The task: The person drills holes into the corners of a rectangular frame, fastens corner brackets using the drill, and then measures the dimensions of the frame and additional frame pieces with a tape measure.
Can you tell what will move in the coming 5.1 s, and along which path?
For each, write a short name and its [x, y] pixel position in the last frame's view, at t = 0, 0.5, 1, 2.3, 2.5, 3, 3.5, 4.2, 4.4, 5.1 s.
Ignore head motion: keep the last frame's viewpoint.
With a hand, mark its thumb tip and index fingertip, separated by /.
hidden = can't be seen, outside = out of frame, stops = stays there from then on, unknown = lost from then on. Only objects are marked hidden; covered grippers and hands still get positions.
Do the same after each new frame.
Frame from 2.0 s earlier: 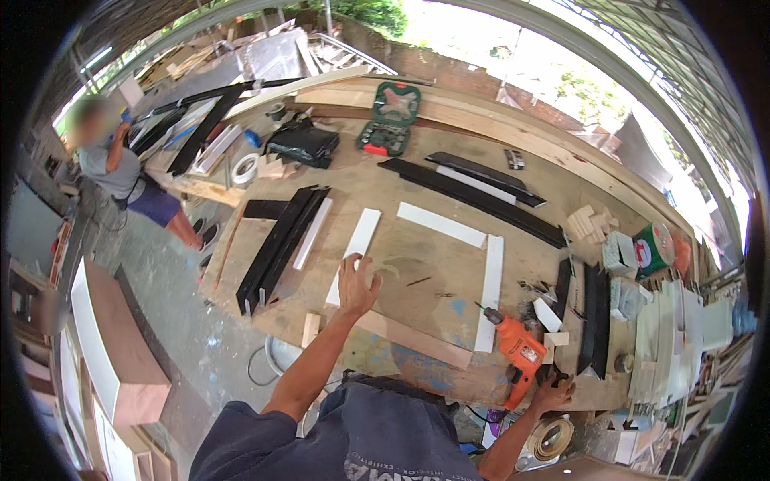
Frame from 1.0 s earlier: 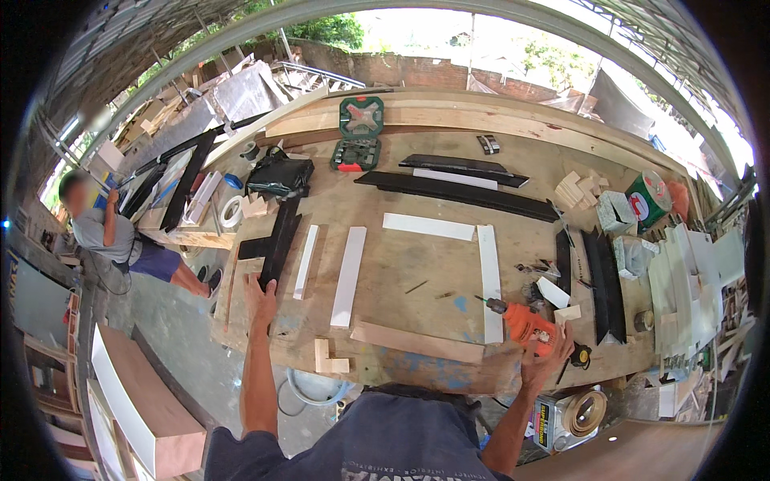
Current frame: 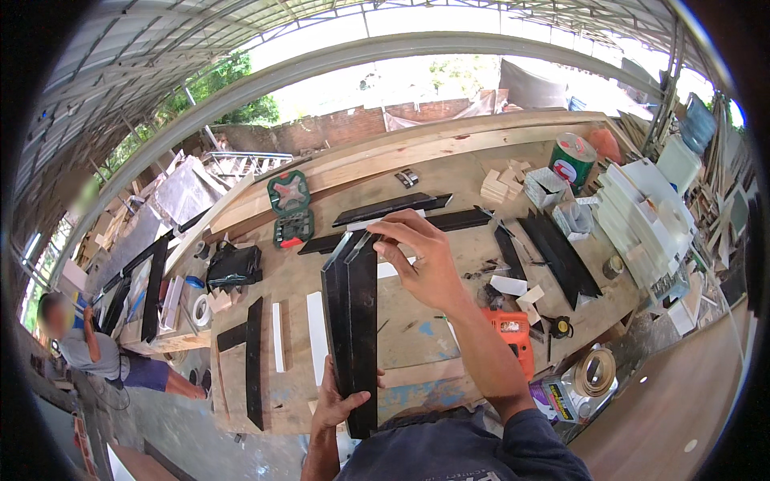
black mitered frame piece: [361, 331] [367, 332] [352, 325] [241, 315] [235, 312] [240, 315] [268, 343] [284, 346] [282, 357] [316, 323]
strip of protective film: hidden hidden hidden [354, 378] [388, 395] [549, 418] [517, 438] [597, 389] [594, 366] hidden
left hand: [372, 392]/[350, 356] [371, 398]/[346, 363] [360, 368]/[339, 342] [238, 323]/[245, 311] [226, 320]/[241, 307] [206, 324]/[225, 303] [218, 332]/[240, 323] [234, 335]/[257, 323] [234, 346]/[257, 334] [277, 338]/[297, 316]
right hand: [382, 248]/[372, 226] [395, 246]/[391, 238] [379, 276]/[376, 270] [444, 406]/[449, 406] [493, 416]/[488, 413] [599, 424]/[598, 423] [561, 440]/[565, 437] [609, 384]/[615, 379] [607, 367]/[615, 362] [371, 399]/[376, 354]

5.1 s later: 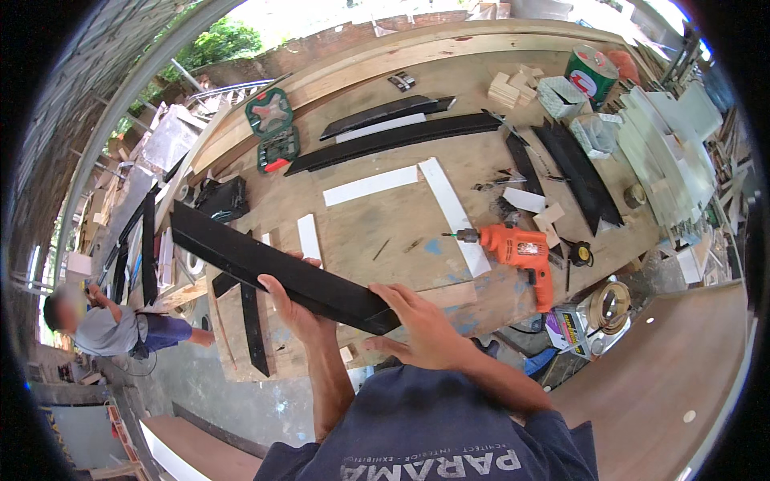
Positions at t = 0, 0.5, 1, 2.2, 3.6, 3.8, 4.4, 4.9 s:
black mitered frame piece: [280, 272] [303, 269] [333, 234] [326, 216] [336, 210] [348, 208] [349, 218] [364, 245]
black mitered frame piece: hidden [267, 278] [297, 266] [358, 248] [363, 246] [369, 240] [365, 259] [374, 277]
left hand: [258, 284]/[278, 253] [309, 285]/[320, 262] [325, 289]/[326, 243] [391, 311]/[385, 294] [387, 315]/[379, 290] [377, 316]/[370, 282] [366, 329]/[366, 298] [372, 340]/[369, 326]
right hand: [371, 343]/[373, 288] [380, 333]/[387, 289] [393, 318]/[405, 277] [377, 167]/[357, 132] [364, 190]/[376, 138] [404, 175]/[398, 130] [414, 208]/[397, 178] [408, 187]/[414, 177]

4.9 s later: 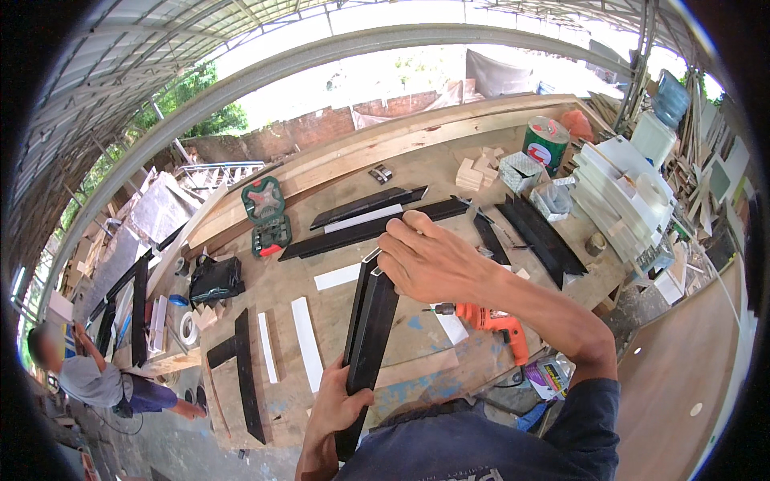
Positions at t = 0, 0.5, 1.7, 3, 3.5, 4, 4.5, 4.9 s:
black mitered frame piece: [359, 319] hidden hidden [360, 287] [341, 272] [309, 264] [317, 302] [324, 312]
black mitered frame piece: [371, 343] [368, 344] [356, 312] [325, 284] [310, 279] [265, 270] [266, 301] [276, 309]
strip of protective film: hidden [382, 259] [356, 276] [374, 330] [447, 367] [534, 427] [505, 438] [576, 433]
left hand: [369, 399]/[366, 388] [368, 396]/[376, 368] [366, 348]/[364, 328] [273, 248]/[309, 252] [254, 248]/[286, 242] [212, 244]/[242, 237] [232, 274]/[257, 266] [236, 285]/[265, 275]
right hand: [397, 268]/[401, 260] [405, 280]/[409, 273] [378, 294]/[378, 290] [414, 378]/[432, 374] [550, 400]/[561, 402] [579, 439]/[590, 431] [556, 450]/[560, 449] [597, 422]/[599, 423]

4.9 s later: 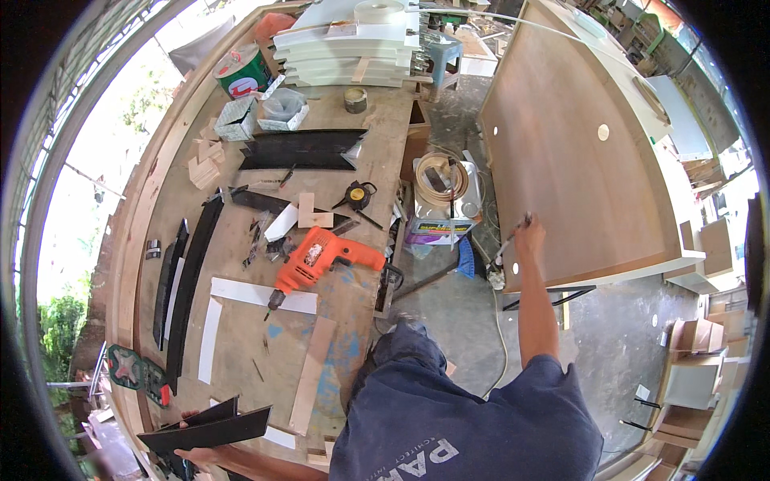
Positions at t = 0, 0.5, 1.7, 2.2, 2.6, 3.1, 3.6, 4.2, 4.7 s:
black mitered frame piece: [211, 415] [221, 413] [178, 452] [219, 470] [255, 434] [246, 439] stops
black mitered frame piece: [207, 434] [223, 431] [215, 384] [224, 369] [248, 402] [256, 406] stops
black and yellow tape measure: [357, 195] [357, 195] [357, 195] [357, 195] [357, 195] [360, 191] [326, 235] [354, 332] [409, 320]
strip of protective film: [507, 245] [445, 179] hidden hidden hidden hidden hidden hidden hidden
black pen: [369, 219] [369, 219] [369, 219] [369, 219] [369, 219] hidden hidden [346, 354] [389, 313]
left hand: [175, 453]/[175, 425] [182, 449]/[193, 419] [217, 422]/[204, 430] [249, 441]/[248, 443] [272, 422]/[262, 434] [268, 439]/[260, 446] [270, 373]/[269, 363] [249, 387]/[251, 386] [215, 408]/[217, 412]
right hand: [515, 221]/[517, 219] [456, 171]/[465, 156] [315, 374]/[293, 351] [311, 364]/[306, 341] [308, 390]/[293, 367] [344, 200]/[361, 169] [325, 247]/[319, 227] [358, 341]/[343, 316] [413, 332]/[399, 318]

